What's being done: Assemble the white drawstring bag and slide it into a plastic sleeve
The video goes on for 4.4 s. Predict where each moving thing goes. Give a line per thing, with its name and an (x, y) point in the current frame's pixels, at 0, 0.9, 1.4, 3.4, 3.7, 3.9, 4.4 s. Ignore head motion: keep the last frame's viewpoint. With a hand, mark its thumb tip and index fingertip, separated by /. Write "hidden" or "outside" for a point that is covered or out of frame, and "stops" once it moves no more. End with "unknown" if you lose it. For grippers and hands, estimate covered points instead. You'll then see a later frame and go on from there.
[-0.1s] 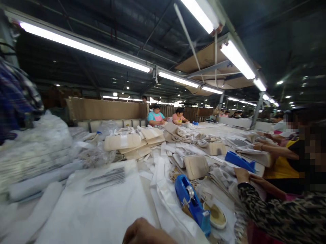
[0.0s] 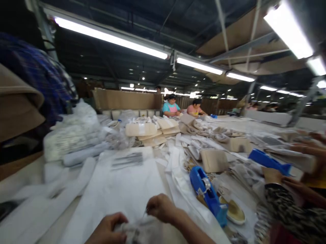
beige handbag with coiled straps: (140, 236) outside outside hidden hidden outside outside
left hand: (128, 239)/(126, 229) (127, 234)/(132, 228) (131, 232)/(137, 231) unknown
right hand: (149, 216)/(144, 215) (150, 206)/(149, 208) (158, 214)/(156, 218) outside (230, 224)/(225, 219) (231, 210)/(231, 209) (199, 227)/(200, 223)

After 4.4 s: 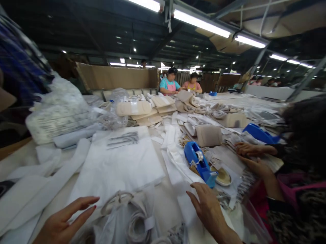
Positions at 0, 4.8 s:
right hand: (190, 192)/(191, 188) (245, 216)/(239, 215)

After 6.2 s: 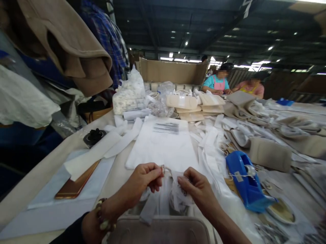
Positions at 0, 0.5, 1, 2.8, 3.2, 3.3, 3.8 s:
small clear plastic bag: (179, 194) (159, 191) (162, 185) (165, 186) stops
left hand: (168, 172)/(166, 180) (150, 183)/(149, 183) (146, 223)/(148, 215) unknown
right hand: (178, 177)/(187, 186) (171, 180)/(177, 179) (179, 184)/(180, 178) (192, 174)/(189, 175) (185, 164)/(189, 167) (185, 164)/(190, 165) (183, 158)/(189, 158)

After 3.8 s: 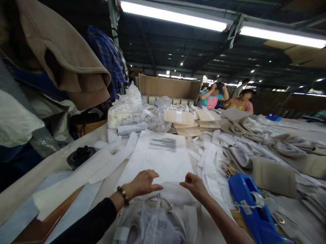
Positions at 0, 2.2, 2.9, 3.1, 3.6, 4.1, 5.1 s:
beige handbag with coiled straps: (155, 229) (155, 229) (155, 229) (155, 229) (155, 229) (155, 229) outside
small clear plastic bag: (159, 225) (159, 225) (159, 225) (159, 225) (159, 225) (159, 225) (161, 236)
large translucent printed plastic sleeve: (160, 163) (160, 167) (161, 168) (162, 170) (162, 182) (159, 189) (159, 194)
right hand: (182, 184)/(188, 185) (195, 193)/(200, 192) (195, 201)/(201, 218) (199, 207)/(202, 225) (203, 211)/(204, 226) (200, 223)/(199, 225) (184, 218)/(183, 210)

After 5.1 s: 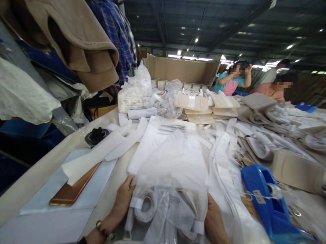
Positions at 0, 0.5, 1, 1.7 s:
left hand: (140, 182)/(138, 182) (137, 186)/(137, 185) (137, 192)/(135, 199) (137, 190)/(129, 207)
right hand: (193, 198)/(192, 191) (191, 201)/(189, 194) (199, 205)/(199, 215) (207, 202)/(199, 206)

